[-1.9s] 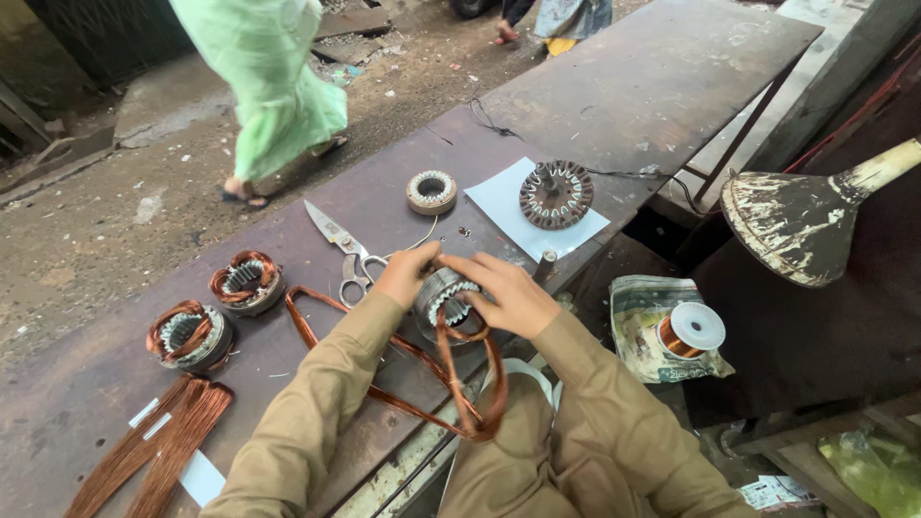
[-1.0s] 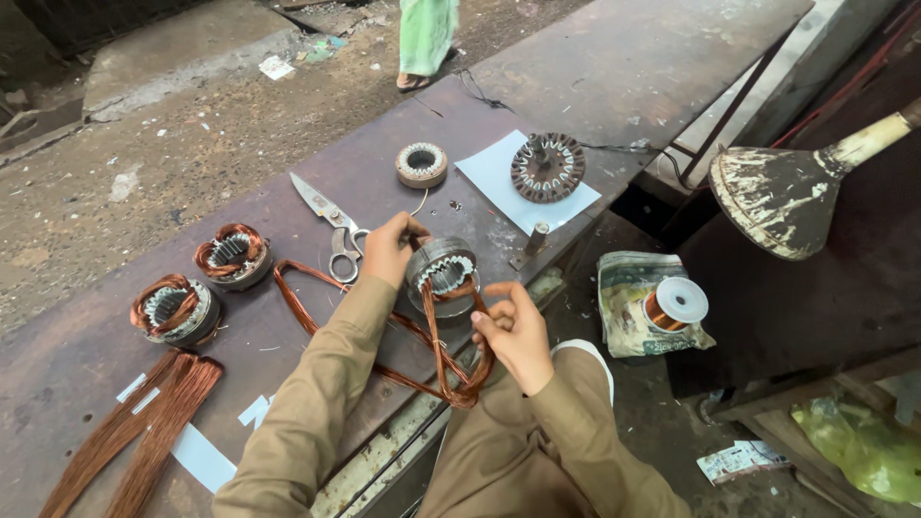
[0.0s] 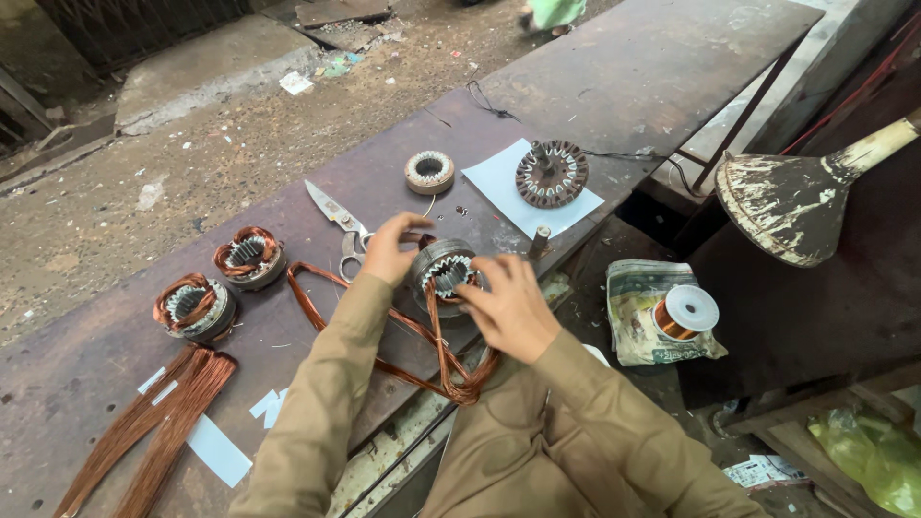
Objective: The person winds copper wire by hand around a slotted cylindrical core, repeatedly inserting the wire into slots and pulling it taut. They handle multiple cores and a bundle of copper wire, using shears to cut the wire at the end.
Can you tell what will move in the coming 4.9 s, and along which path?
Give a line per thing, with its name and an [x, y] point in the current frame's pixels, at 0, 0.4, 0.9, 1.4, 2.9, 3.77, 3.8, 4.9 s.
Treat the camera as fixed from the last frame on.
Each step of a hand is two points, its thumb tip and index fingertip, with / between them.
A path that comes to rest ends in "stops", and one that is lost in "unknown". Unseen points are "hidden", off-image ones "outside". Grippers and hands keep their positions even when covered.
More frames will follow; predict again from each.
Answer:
copper wire coil: [455, 345] [467, 347] [456, 352] [453, 350] [473, 316] [470, 330] [469, 327] [503, 290]
left hand: [432, 246]/[430, 220] [460, 305]/[445, 274] [445, 303]/[433, 284] [449, 303]/[412, 234] [412, 257]/[423, 257] [422, 260]/[426, 259] [422, 260]/[426, 258] [422, 265]/[441, 250]
right hand: [470, 307]/[460, 285] [470, 306]/[462, 284] [466, 295]/[466, 278] [460, 294]/[471, 237] [459, 334]/[465, 337] [448, 269]/[441, 210] [448, 267]/[439, 210] [456, 293]/[467, 272]

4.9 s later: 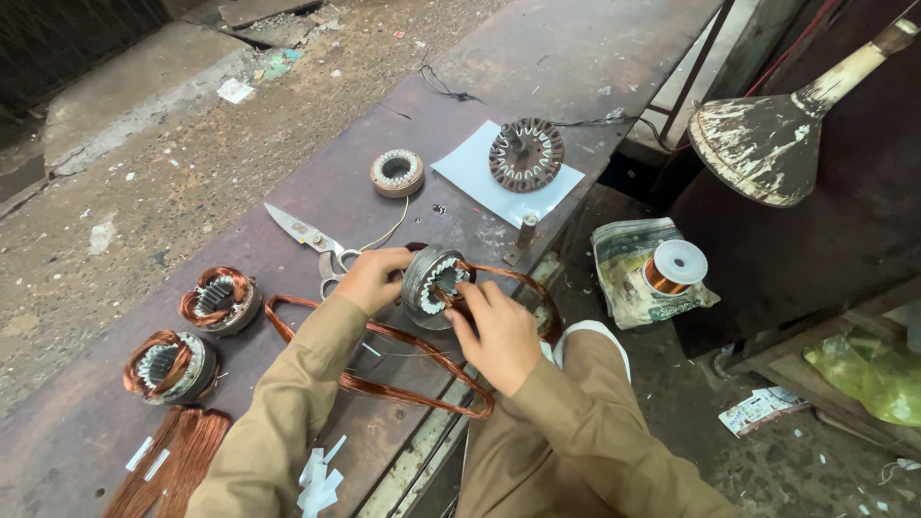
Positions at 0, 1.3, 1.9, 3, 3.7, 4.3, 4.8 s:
grey slotted stator core: [436, 281] [441, 280] [439, 280] [440, 281] [434, 287] [427, 298] [427, 298]
copper wire coil: [501, 295] [509, 300] [506, 296] [511, 307] [508, 312] [496, 326] [496, 326]
small dark flat pusher tool: hidden [452, 298] [450, 294] [448, 295] [448, 302] [487, 363] [527, 425]
left hand: [408, 282]/[425, 262] [408, 280]/[436, 257] [404, 279]/[424, 261] [407, 282]/[428, 263] [409, 287]/[426, 269] [306, 430]/[302, 403] [380, 497]/[314, 477]
right hand: [453, 312]/[461, 287] [454, 311]/[460, 299] [459, 307]/[463, 299] [455, 310]/[460, 305] [459, 319]/[457, 309] [494, 368]/[489, 347] [539, 430]/[536, 417]

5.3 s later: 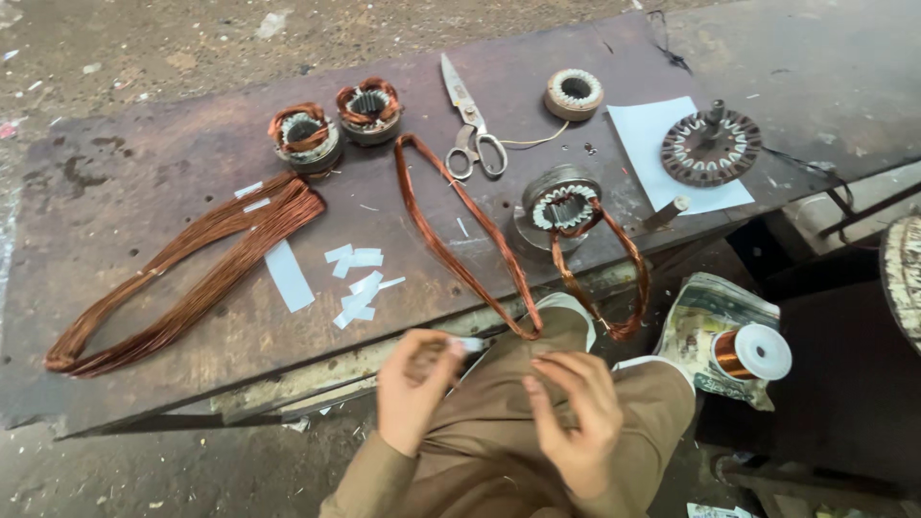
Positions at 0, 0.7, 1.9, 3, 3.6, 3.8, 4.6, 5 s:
grey slotted stator core: [561, 200] [561, 200] [567, 200] [570, 201] [565, 202] [563, 203] [583, 196] [585, 190]
copper wire coil: [600, 270] [600, 270] [613, 248] [593, 263] [595, 270] [590, 272] [595, 292] [549, 284]
small white insulation paper strip: [468, 345] [547, 349] [556, 221] hidden hidden hidden hidden hidden
left hand: [459, 351]/[456, 342] [531, 354]/[539, 337] [569, 179]/[560, 167] [568, 159]/[574, 143] [554, 189]/[566, 170] [553, 187]/[564, 173] [562, 223]/[553, 166] [559, 213]/[585, 148]
right hand: [530, 379]/[541, 360] [558, 354]/[559, 336] [567, 236]/[567, 225] [570, 298]/[583, 272] [584, 322]/[590, 312] [567, 315]/[570, 303] [589, 224]/[599, 168] [585, 219]/[593, 158]

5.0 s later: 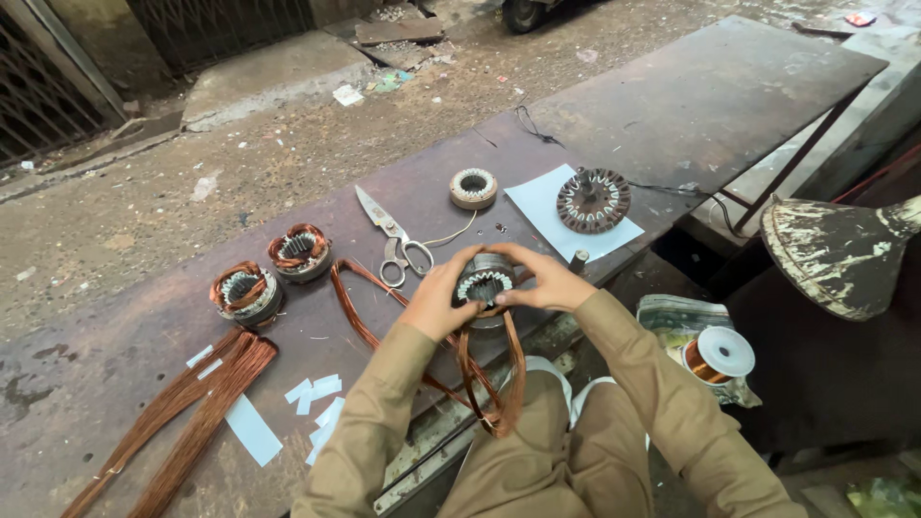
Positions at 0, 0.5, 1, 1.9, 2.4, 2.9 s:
copper wire coil: [491, 367] [496, 367] [497, 371] [504, 374] [500, 356] [525, 342]
left hand: [476, 303]/[477, 245] [478, 308]/[478, 254] [482, 325]/[479, 252] [452, 322]/[437, 298] [464, 448]/[474, 442] [509, 434]/[523, 424]
right hand: [500, 301]/[489, 248] [501, 304]/[490, 258] [503, 325]/[489, 261] [542, 347]/[554, 330] [500, 448]/[511, 407] [539, 404]/[544, 398]

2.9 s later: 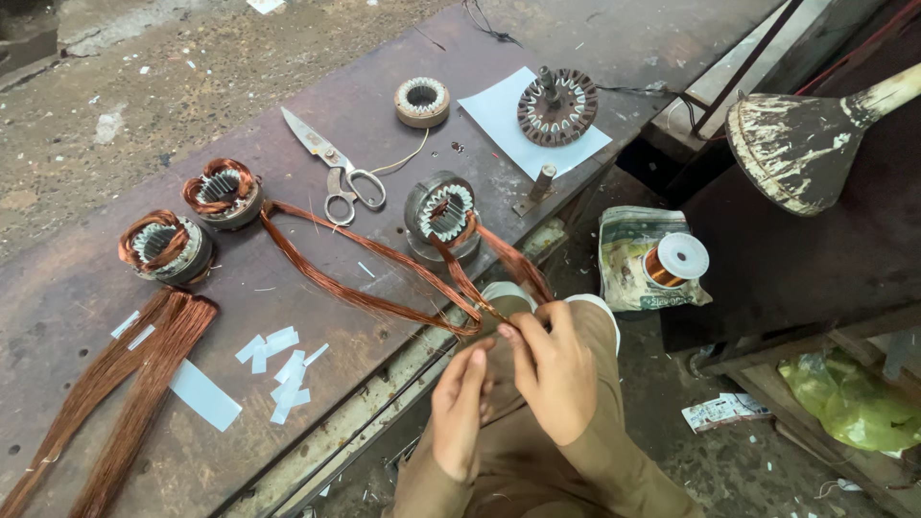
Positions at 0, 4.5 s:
copper wire coil: [489, 266] [455, 222]
left hand: [479, 361]/[493, 348] [502, 243]/[512, 233]
right hand: [508, 330]/[513, 323] [484, 231]/[484, 229]

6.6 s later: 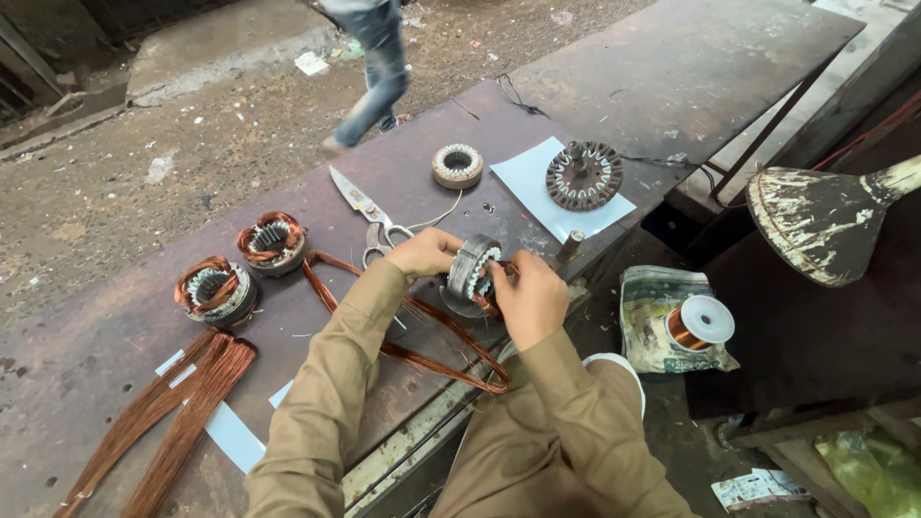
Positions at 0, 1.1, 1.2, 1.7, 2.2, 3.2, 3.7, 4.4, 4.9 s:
left hand: [469, 272]/[478, 262] [458, 269]/[467, 248] [458, 267]/[466, 251] [460, 271]/[467, 259] [461, 268]/[467, 255] stops
right hand: [494, 266]/[511, 270] [508, 277]/[503, 264] [507, 276]/[504, 263] [512, 280]/[505, 264] [517, 277]/[508, 262] [519, 278]/[508, 259] [520, 280]/[509, 262] [525, 269]/[513, 253] [527, 265]/[517, 249]

